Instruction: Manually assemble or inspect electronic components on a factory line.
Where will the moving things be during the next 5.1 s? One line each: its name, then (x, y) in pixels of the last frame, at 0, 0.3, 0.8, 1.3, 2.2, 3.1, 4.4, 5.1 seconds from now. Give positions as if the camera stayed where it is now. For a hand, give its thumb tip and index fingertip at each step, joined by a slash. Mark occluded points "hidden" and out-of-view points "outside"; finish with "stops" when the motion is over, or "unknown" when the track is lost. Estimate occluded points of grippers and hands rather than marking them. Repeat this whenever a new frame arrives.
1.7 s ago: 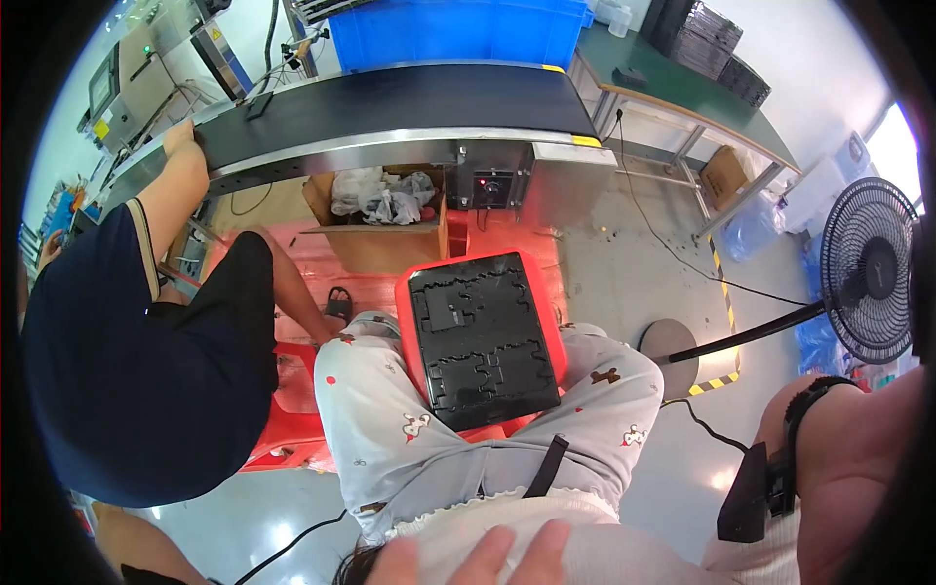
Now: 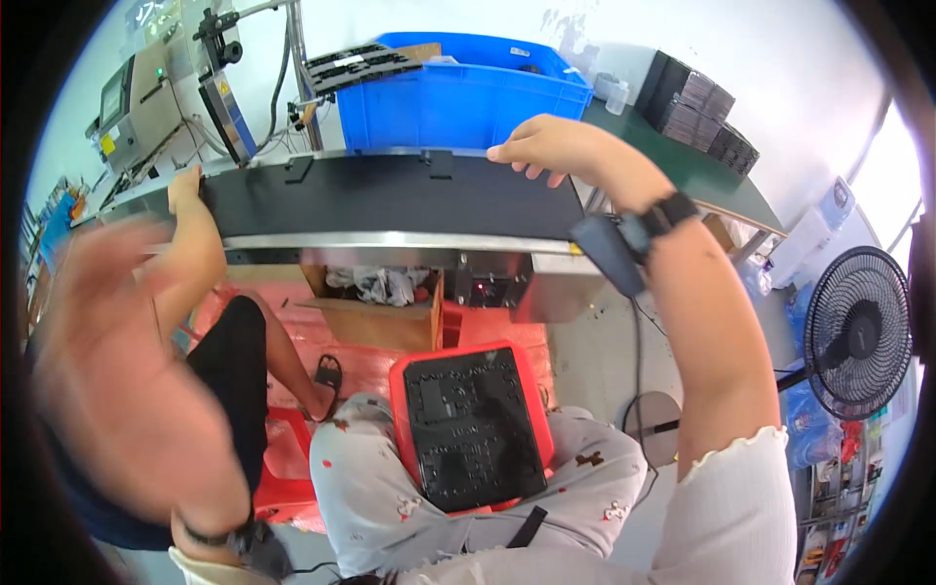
small flat black component: (440, 165) (456, 163) (494, 163) (492, 388) (477, 385) (477, 385) hidden hidden
small flat black component: (298, 170) (305, 167) (372, 158) (431, 259) (446, 462) (437, 465) hidden hidden
small flat black component: hidden (216, 183) (216, 183) (216, 183) (216, 183) (451, 188) hidden hidden
black molded plastic tray: hidden (248, 239) (248, 239) (248, 239) (248, 239) (305, 236) (453, 416) (474, 431)
right hand: (490, 156)/(511, 165) (454, 170)/(474, 169) (508, 164)/(511, 161) (490, 381)/(477, 371) (449, 181)/(451, 180) (463, 190)/(466, 182) (524, 473)/(513, 458) (530, 421)/(533, 420)

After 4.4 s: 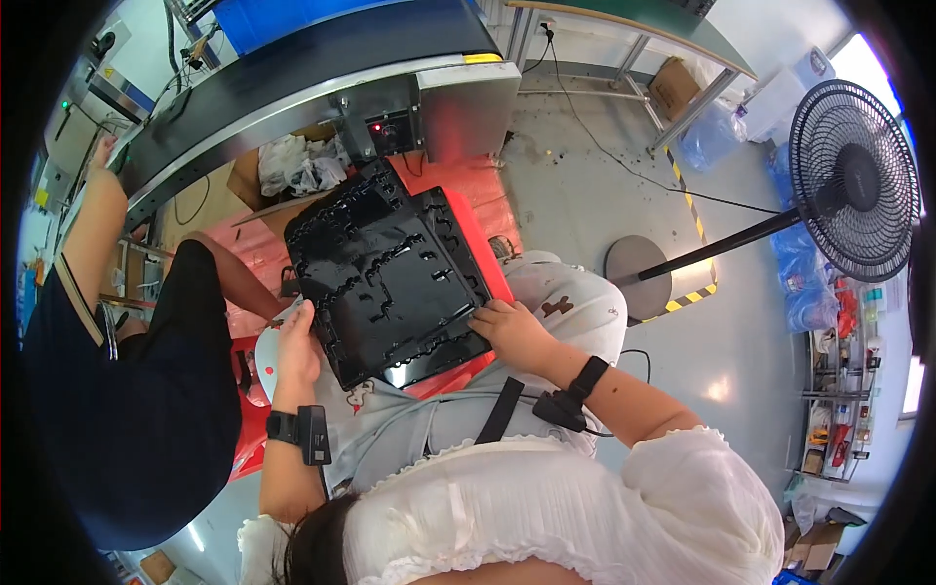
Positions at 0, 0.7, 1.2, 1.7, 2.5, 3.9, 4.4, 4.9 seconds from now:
black molded plastic tray: (383, 275) (421, 291) stops
small flat black component: (175, 107) (175, 107) (175, 107) (175, 107) outside (428, 237) stops
small flat black component: hidden (156, 103) (156, 103) (156, 103) (313, 21) (372, 252) stops
small flat black component: hidden hidden (115, 136) (115, 136) (115, 136) (115, 136) (334, 9) (368, 285)
left hand: (307, 300)/(318, 299) (357, 310)/(347, 322) (372, 314)/(365, 322) (365, 319)/(358, 319) (309, 42)/(295, 38) (382, 285)/(383, 253) (379, 295)/(377, 262) (343, 297)/(340, 268)
right hand: (489, 333)/(475, 317) (484, 271)/(491, 270) (473, 271)/(483, 278) (480, 258)/(498, 266) outside (353, 14)/(366, 13) (378, 8)/(388, 9) (389, 289)/(378, 284)

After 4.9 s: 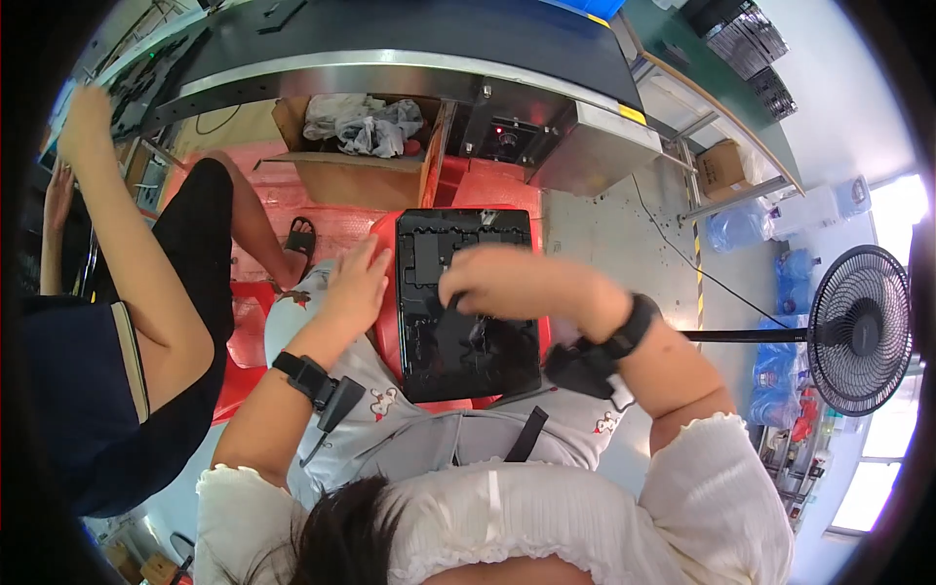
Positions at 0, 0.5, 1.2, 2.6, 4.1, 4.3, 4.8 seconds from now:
small flat black component: (459, 307) (440, 346) (440, 346) (440, 346) hidden hidden hidden
small flat black component: (282, 15) (282, 15) (470, 13) (502, 339) hidden hidden hidden
black molded plastic tray: (154, 76) (154, 76) (154, 76) (371, 239) (472, 306) (467, 301) (467, 309)
left hand: (385, 286)/(390, 254) (316, 296)/(300, 284) (326, 294)/(312, 288) (258, 282)/(278, 276) (407, 322)/(391, 327) (407, 318)/(391, 322) (403, 329)/(387, 328)
right hand: (464, 309)/(452, 299) (460, 378)/(447, 369) outside/(497, 1) (506, 359)/(493, 335) (530, 300)/(525, 311) (523, 292)/(525, 310) (524, 309)/(528, 322)

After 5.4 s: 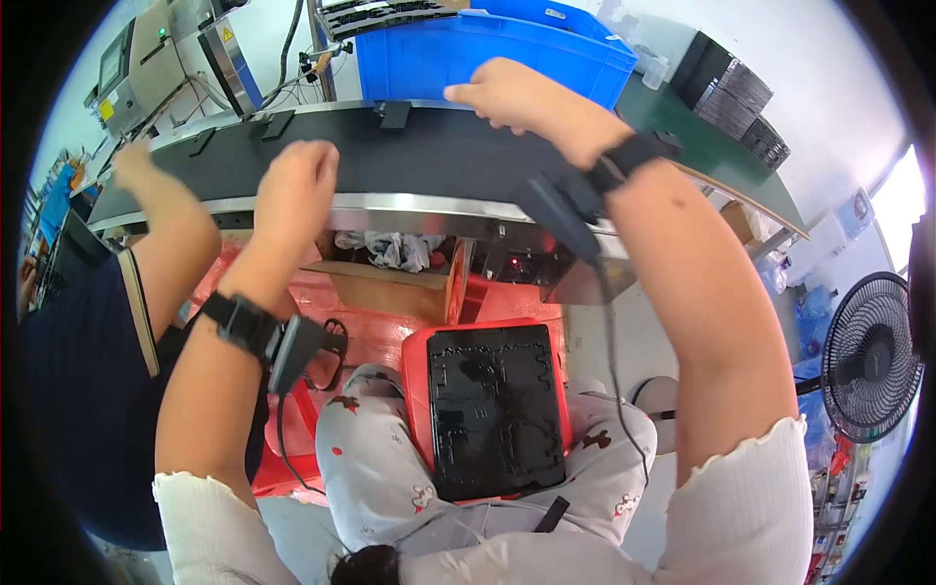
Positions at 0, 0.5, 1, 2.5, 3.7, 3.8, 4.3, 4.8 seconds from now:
small flat black component: (395, 114) (434, 115) (483, 273) (518, 366) stops
small flat black component: (278, 124) (320, 118) (350, 150) (463, 369) stops
small flat black component: (202, 142) (202, 142) (202, 142) (202, 142) (515, 269) (534, 389) (517, 435) (524, 441)
small flat black component: hidden hidden hidden (299, 131) (445, 197) (488, 328) (469, 445) (467, 445)
left hand: (332, 158)/(327, 153) (324, 127)/(296, 129) (332, 134)/(325, 126) (436, 375)/(422, 355) (411, 212)/(400, 191) (445, 323)/(445, 301) (454, 451)/(465, 420) (357, 213)/(376, 227)
right hand: (446, 103)/(476, 117) (454, 112)/(460, 108) (510, 259)/(503, 246) (546, 429)/(564, 432) (562, 292)/(560, 276) (545, 389)/(538, 374) (536, 469)/(528, 450) (551, 445)/(548, 430)

